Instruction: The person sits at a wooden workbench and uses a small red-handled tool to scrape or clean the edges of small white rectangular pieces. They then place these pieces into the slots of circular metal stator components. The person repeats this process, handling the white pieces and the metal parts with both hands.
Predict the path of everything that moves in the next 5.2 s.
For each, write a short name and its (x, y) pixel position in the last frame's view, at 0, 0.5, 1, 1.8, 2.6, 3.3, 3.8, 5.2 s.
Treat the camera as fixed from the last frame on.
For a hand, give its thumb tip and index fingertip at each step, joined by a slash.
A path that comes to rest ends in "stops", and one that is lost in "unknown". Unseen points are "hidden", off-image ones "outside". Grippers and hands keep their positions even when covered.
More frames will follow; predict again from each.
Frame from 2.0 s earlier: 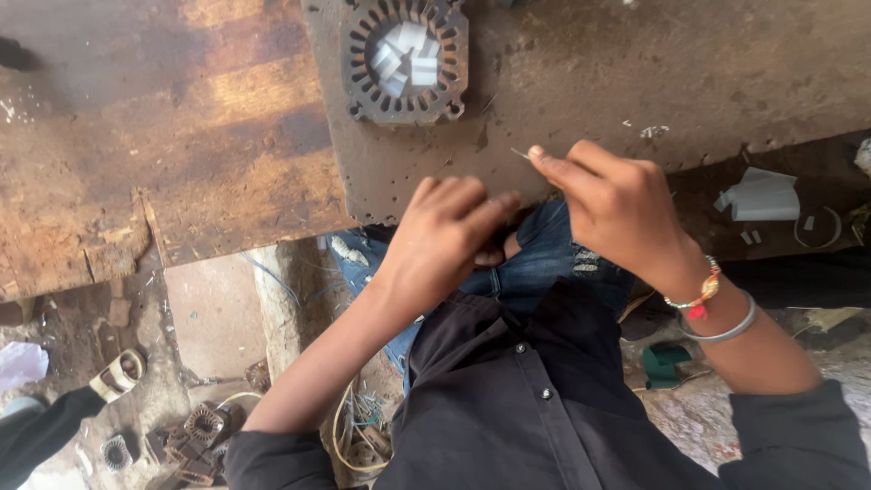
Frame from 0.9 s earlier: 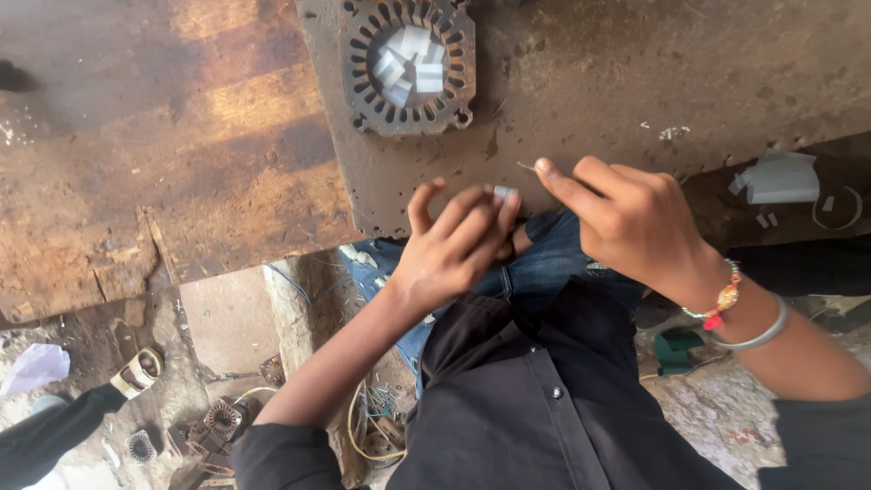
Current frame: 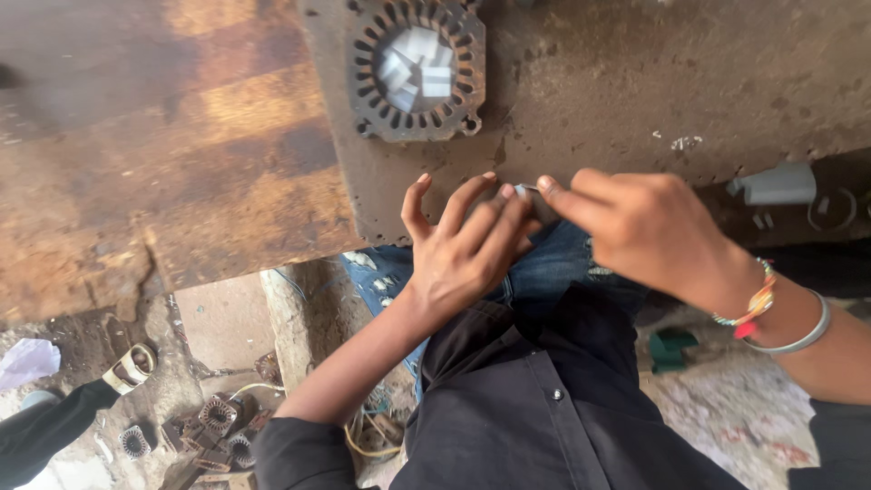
small red-handled screwdriver: (542, 191) (659, 159) (704, 160) (701, 161) (566, 189) (575, 167) (581, 167) (569, 178)
small white insulation piece: (520, 191) (424, 56) hidden hidden hidden hidden hidden hidden
small white insulation piece: hidden hidden outside hidden (534, 176) hidden hidden (544, 181)
left hand: (531, 227)/(520, 194) (442, 57)/(435, 20) (638, 8)/outside (567, 78)/(591, 34) (535, 222)/(547, 187) (543, 203)/(540, 200) (558, 213)/(540, 208) (560, 218)/(543, 178)
right hand: (596, 205)/(546, 183) (666, 131)/(661, 93) (724, 143)/(732, 107) (719, 147)/(714, 123) (629, 226)/(572, 182) (614, 196)/(578, 161) (599, 188)/(584, 156) (602, 192)/(574, 173)

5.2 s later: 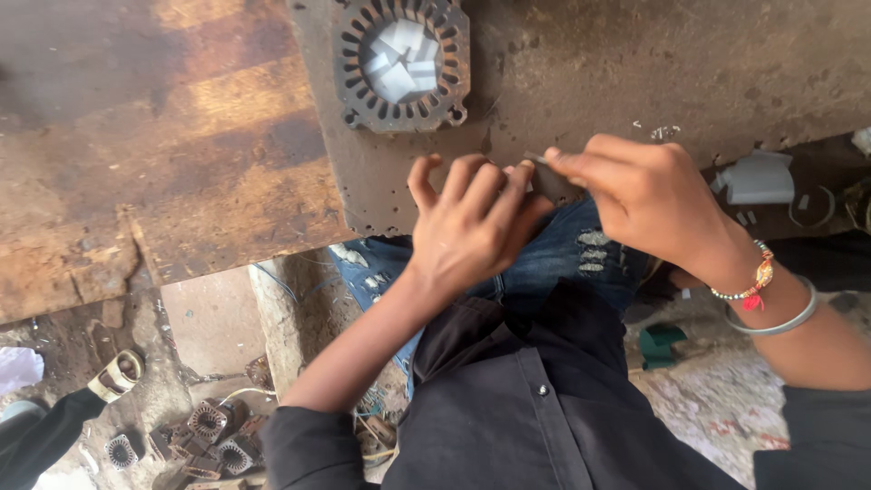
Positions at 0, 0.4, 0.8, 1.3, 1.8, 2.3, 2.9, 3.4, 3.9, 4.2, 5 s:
small red-handled screwdriver: (547, 162) (546, 152) (544, 163) (541, 163) (534, 185) (526, 178) (658, 157) (662, 160) (658, 156) (568, 151) (545, 152)
small white insulation piece: (524, 166) (530, 197) (513, 169) (509, 168) (513, 179) (508, 175) hidden hidden hidden hidden hidden
small white insulation piece: hidden hidden hidden hidden hidden hidden hidden outside (542, 118) (517, 165) (511, 164)
left hand: (540, 202)/(523, 162) (501, 202)/(511, 174) (525, 206)/(530, 166) (513, 229)/(510, 180) (521, 216)/(519, 181) (514, 212)/(505, 181) (506, 59)/(543, 12) outside (522, 131)/(534, 109) (514, 225)/(519, 171) (520, 195)/(513, 161)
right hand: (579, 175)/(551, 156) (576, 166)/(551, 147) (586, 176)/(546, 154) (598, 189)/(548, 157) (585, 198)/(540, 179) (575, 192)/(533, 169) (670, 136)/(657, 111) (670, 143)/(663, 118) (666, 140)/(656, 116) (593, 180)/(577, 145) (593, 178)/(549, 148)

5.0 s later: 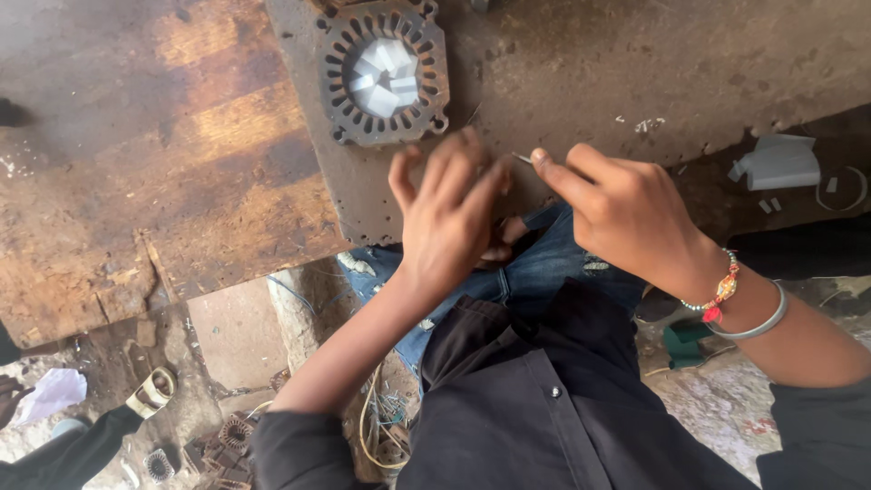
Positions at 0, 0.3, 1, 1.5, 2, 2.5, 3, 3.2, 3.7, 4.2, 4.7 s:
small red-handled screwdriver: (532, 162) (528, 187) (534, 162) (521, 183) (513, 178) (512, 180) (515, 168) (592, 147) (633, 147) (642, 151) (629, 148)
small white insulation piece: (500, 176) (498, 176) (482, 210) (492, 183) (490, 179) (488, 178) (489, 174) (492, 222) hidden hidden hidden
small white insulation piece: hidden hidden hidden hidden hidden hidden hidden hidden hidden (591, 10) (503, 207)
left hand: (511, 205)/(501, 173) (512, 218)/(509, 188) (497, 240)/(504, 206) (511, 224)/(507, 185) (502, 225)/(490, 186) (497, 210)/(494, 179) (506, 217)/(494, 185) (495, 231)/(495, 216) (508, 86)/(555, 30) (590, 89)/(598, 52) (502, 260)/(518, 206)
right hand: (581, 184)/(535, 158) (575, 201)/(538, 181) (578, 177)/(537, 154) (566, 196)/(525, 174) (564, 196)/(517, 173) (557, 193)/(514, 173) (570, 183)/(523, 160) (590, 125)/(567, 104) (644, 125)/(634, 91) (654, 131)/(639, 107) (641, 131)/(625, 112)

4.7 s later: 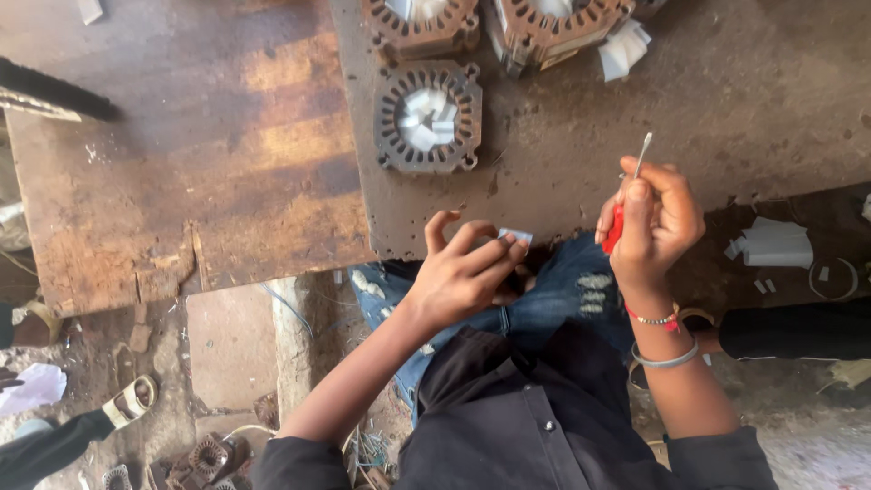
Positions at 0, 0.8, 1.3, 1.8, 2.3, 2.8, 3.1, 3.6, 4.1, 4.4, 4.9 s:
small red-handled screwdriver: (626, 196) (534, 213) (538, 208) (538, 236) (537, 207) (539, 199) (536, 215) (536, 205) (535, 212) (533, 205) (603, 183)
small white insulation piece: (514, 238) (509, 205) (511, 219) (512, 233) (499, 237) (515, 206) (513, 207) (513, 205) (509, 205) (510, 209) hidden
left hand: (509, 287)/(528, 238) (517, 246)/(517, 209) (510, 230)/(512, 215) (520, 268)/(521, 241) (495, 274)/(513, 244) (512, 239)/(525, 204) (517, 251)/(524, 212) (513, 247)/(514, 211) (523, 230)/(521, 207) (516, 240)/(521, 215) (450, 175)/(465, 167)
right hand: (636, 183)/(623, 167) (586, 228)/(541, 209) (574, 222)/(541, 201) (581, 249)/(544, 225) (579, 230)/(540, 200) (567, 225)/(543, 193) (583, 233)/(539, 209) (584, 226)/(541, 200) (577, 224)/(537, 204) (582, 228)/(543, 203) (603, 162)/(593, 141)

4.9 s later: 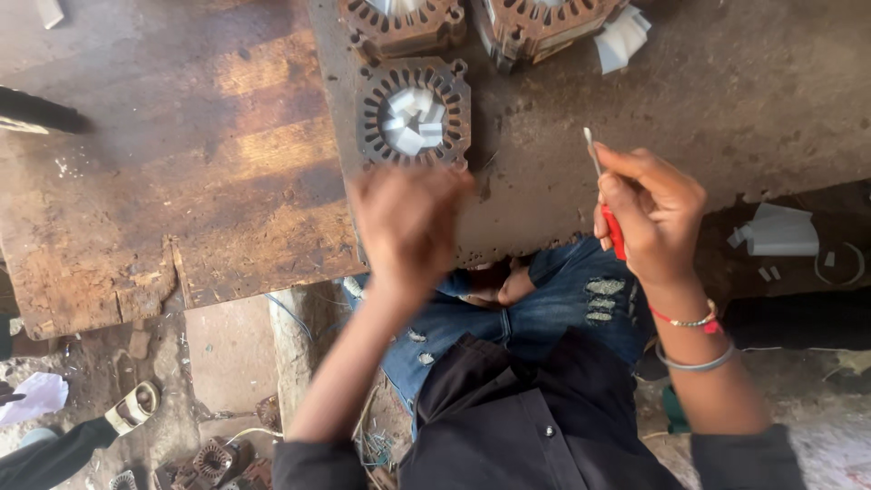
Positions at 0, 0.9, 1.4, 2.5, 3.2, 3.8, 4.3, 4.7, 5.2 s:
small red-handled screwdriver: (604, 196) (635, 193) (635, 196) (550, 204) (541, 199) (539, 219) (552, 202) (551, 205) (538, 224)
small white insulation piece: hidden hidden (622, 84) (516, 214) (515, 218) (515, 222) (526, 250) (514, 217) (512, 219)
left hand: (446, 190)/(461, 182) (594, 126)/(604, 79) (599, 116)/(614, 89) (513, 260)/(527, 219) (518, 260)/(516, 227) (519, 262)/(522, 229) (516, 259)/(522, 237) (517, 265)/(528, 224) (516, 253)/(519, 232)
right hand: (604, 174)/(594, 152) (644, 178)/(639, 157) (642, 182)/(639, 162) (578, 224)/(548, 196) (566, 217)/(542, 192) (590, 241)/(545, 216) (575, 219)/(554, 198) (577, 224)/(556, 198) (591, 244)/(543, 218)

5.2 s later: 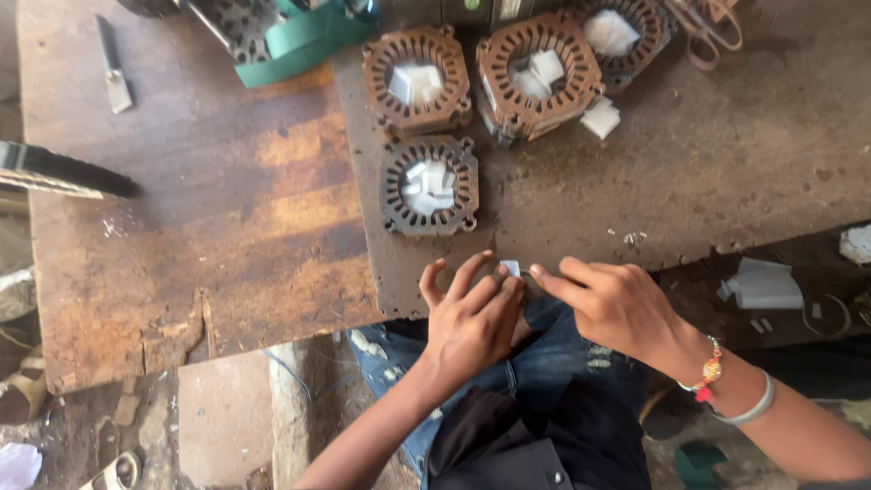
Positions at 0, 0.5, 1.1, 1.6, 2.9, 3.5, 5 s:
small red-handled screwdriver: (533, 274) (531, 277) (526, 276) (518, 272) (615, 269) (577, 257) (544, 252)
small white insulation piece: hidden hidden hidden hidden (551, 208) (514, 275) (514, 273)
small white insulation piece: hidden hidden hidden hidden (528, 164) (484, 175) (484, 175)
left hand: (515, 300)/(516, 281) (512, 294)/(514, 278) (526, 302)/(513, 271) (520, 310)/(507, 278) (565, 251)/(553, 218) (526, 304)/(521, 272) (544, 306)/(520, 269)
right hand: (583, 290)/(538, 268) (574, 289)/(531, 270) (566, 286)/(526, 266) (563, 283)/(521, 267) (618, 253)/(598, 238) (581, 264)/(571, 237) (568, 262)/(541, 244)

